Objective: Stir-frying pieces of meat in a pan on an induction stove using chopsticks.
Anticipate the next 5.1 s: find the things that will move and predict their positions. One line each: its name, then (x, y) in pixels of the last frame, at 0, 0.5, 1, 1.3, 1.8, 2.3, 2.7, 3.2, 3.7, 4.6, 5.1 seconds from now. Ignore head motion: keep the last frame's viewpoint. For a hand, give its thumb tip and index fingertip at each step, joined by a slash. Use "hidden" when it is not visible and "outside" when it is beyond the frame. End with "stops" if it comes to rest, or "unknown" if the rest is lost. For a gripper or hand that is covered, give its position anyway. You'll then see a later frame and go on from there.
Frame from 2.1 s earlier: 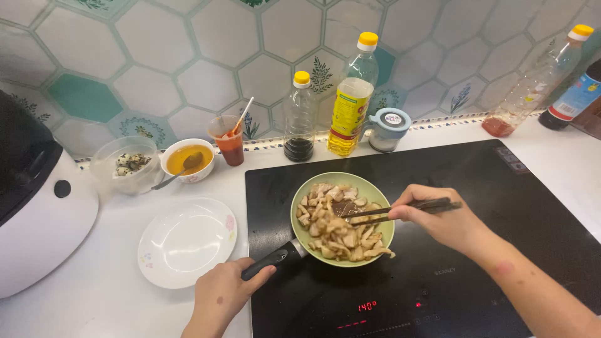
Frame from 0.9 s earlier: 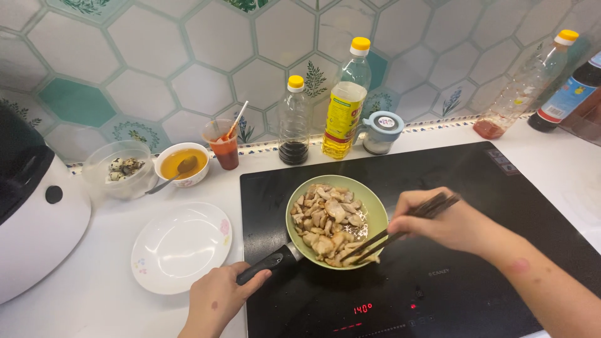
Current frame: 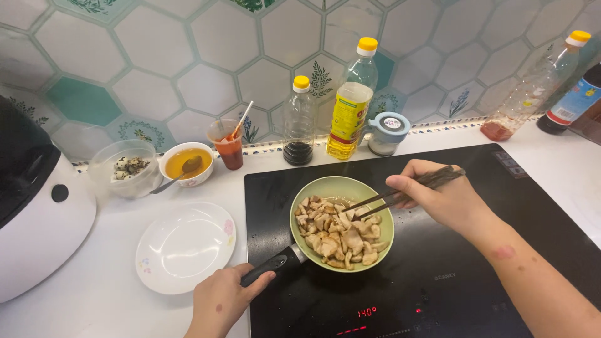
pair of dark chopsticks: (404, 193) (394, 196) (369, 208) (388, 199) (400, 214) (406, 198) (386, 210) (413, 197) (412, 214) (426, 217) (408, 209)
right hand: (393, 179)/(398, 192) (382, 195)/(383, 196) (364, 196)/(366, 205) (378, 195)/(380, 199) (393, 206)/(392, 211) (402, 194)/(400, 197) (377, 205)/(379, 211) (408, 189)/(404, 192) (410, 199)/(407, 209) (420, 199)/(417, 213) (404, 211)/(405, 210)

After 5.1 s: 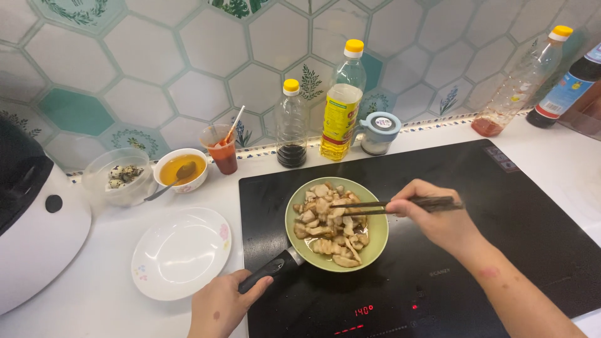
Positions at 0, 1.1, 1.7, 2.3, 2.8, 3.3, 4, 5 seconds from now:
pair of dark chopsticks: (396, 207) (407, 212) (384, 194) (345, 229) (366, 196) (351, 199) (361, 192) (394, 191)
left hand: (270, 281)/(251, 292) (383, 337)/(361, 331) (274, 276)/(251, 269) (274, 288)/(244, 289) (274, 284)/(247, 289) stops
right hand: (392, 208)/(394, 207) (405, 196)/(407, 206) (386, 186)/(386, 190) (338, 233)/(339, 231) (366, 188)/(368, 193) (336, 196)/(344, 200) (355, 184)/(359, 191) (385, 186)/(386, 189)

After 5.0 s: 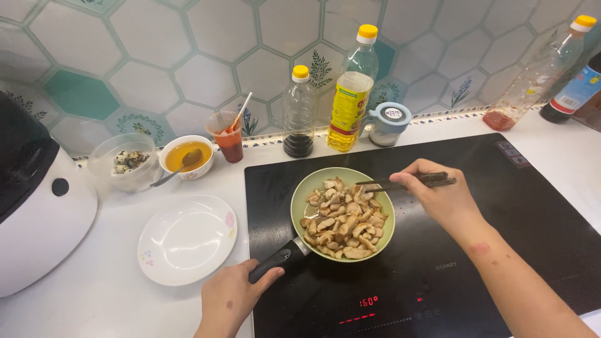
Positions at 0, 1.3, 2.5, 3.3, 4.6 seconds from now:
pair of dark chopsticks: (405, 183) (467, 229) (406, 193) (389, 191) (378, 181)
pile of sliced meat pieces: (345, 221) (341, 221) (340, 216) (342, 219) (336, 207)
left hand: (282, 272)/(255, 280) (280, 272)/(253, 278) (279, 271)/(252, 279) (278, 272)/(251, 281) (269, 244)/(246, 244)
right hand: (396, 178)/(397, 180) (487, 221)/(476, 225) (396, 196)/(398, 195) (383, 192)/(384, 193) (376, 174)/(378, 178)

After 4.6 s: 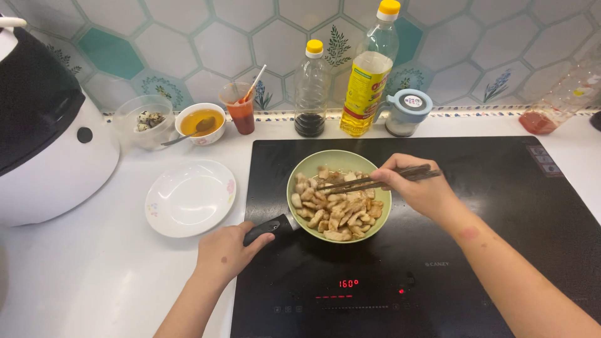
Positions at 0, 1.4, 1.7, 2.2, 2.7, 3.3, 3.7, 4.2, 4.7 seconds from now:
pair of dark chopsticks: (379, 180) (380, 230) (414, 192) (387, 237) (414, 189) (382, 211) (403, 193) (372, 226) (365, 186)
pile of sliced meat pieces: (337, 205) (339, 215) (343, 215) (339, 215) (340, 212) (338, 212) stops
left hand: (271, 239)/(250, 238) (283, 267)/(261, 266) (282, 267)/(259, 269) (283, 267)/(261, 271) stops
right hand: (378, 173)/(379, 177) (373, 245)/(378, 236) (408, 192)/(410, 192) (383, 247)/(387, 238) (410, 186)/(413, 189) (384, 217)/(387, 213) (398, 189)/(403, 193) (369, 233)/(372, 227) (363, 179)/(365, 182)

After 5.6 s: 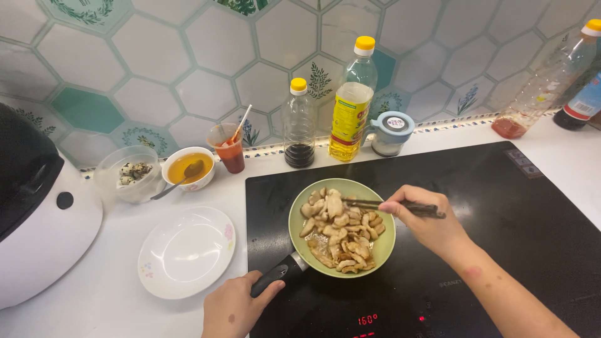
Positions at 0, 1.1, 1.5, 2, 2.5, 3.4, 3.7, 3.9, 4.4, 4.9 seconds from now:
pair of dark chopsticks: (393, 207) (387, 210) (385, 206) (374, 213) (405, 193) (400, 196) (395, 213) (400, 238) (411, 192) (393, 246)
right hand: (385, 205)/(389, 206) (379, 207)/(379, 210) (376, 212)/(379, 210) (370, 209)/(369, 213) (393, 192)/(394, 193) (393, 199)/(395, 199) (389, 211)/(394, 213) (390, 236)/(395, 230) (402, 189)/(407, 192) (387, 251)/(391, 244)

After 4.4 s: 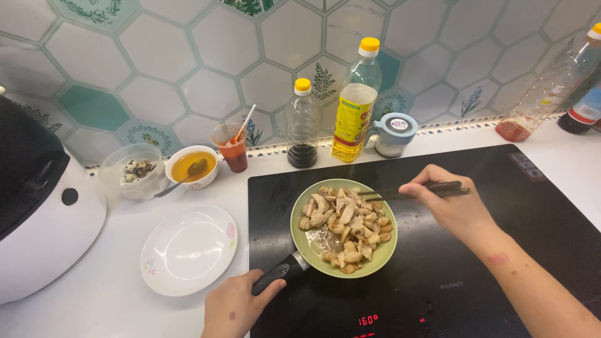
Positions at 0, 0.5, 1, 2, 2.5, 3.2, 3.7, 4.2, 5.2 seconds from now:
pair of dark chopsticks: (413, 192) (395, 246) (416, 193) (425, 196) (402, 229) (386, 177) (394, 199) (400, 189) (382, 211)
pile of sliced meat pieces: (347, 225) (341, 227) (345, 217) (342, 222) (336, 225) (339, 222) (338, 231) (341, 228) (340, 235)
right hand: (404, 190)/(409, 192) (388, 251)/(393, 243) (411, 192)/(414, 194) (421, 187)/(422, 192) (394, 208)/(404, 224) (381, 173)/(382, 176) (381, 187)/(389, 198) (388, 192)/(390, 190) (375, 210)/(376, 210)

